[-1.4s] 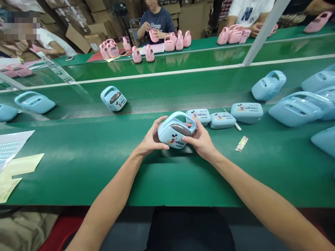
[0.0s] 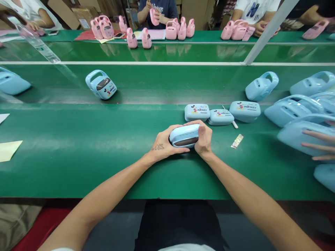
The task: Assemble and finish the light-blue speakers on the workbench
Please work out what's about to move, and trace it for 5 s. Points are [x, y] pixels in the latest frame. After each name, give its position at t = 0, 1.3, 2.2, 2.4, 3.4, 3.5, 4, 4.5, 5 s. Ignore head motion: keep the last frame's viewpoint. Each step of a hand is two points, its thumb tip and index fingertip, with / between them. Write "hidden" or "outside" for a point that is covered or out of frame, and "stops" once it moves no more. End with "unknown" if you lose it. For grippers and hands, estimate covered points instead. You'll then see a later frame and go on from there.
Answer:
light-blue Mickey speaker with handle: [184, 136] [134, 82] [124, 88] stops
light-blue speaker body with black driver: [261, 86] [253, 83] [179, 104] [160, 105] [153, 124] [150, 124] [159, 123] [167, 127] [170, 129]
light-blue Mickey front cover: [197, 111] [197, 111] [197, 111] [194, 110] [193, 119] [192, 118] [178, 124] [179, 126] [176, 127]
left hand: [191, 151]/[184, 127] [145, 87]/[129, 83] [154, 92]/[180, 99] [141, 99]/[163, 101] [138, 116]/[158, 114] [138, 119]/[158, 114] [168, 128]/[161, 113] [173, 126]/[168, 113] [173, 125]/[176, 119]
right hand: [201, 125]/[184, 126] [263, 76]/[252, 73] [187, 85]/[184, 92] [193, 114]/[190, 97] [195, 121]/[190, 114] [195, 120]/[190, 114] [175, 132]/[179, 112] [172, 145]/[178, 113] [175, 146]/[182, 111]

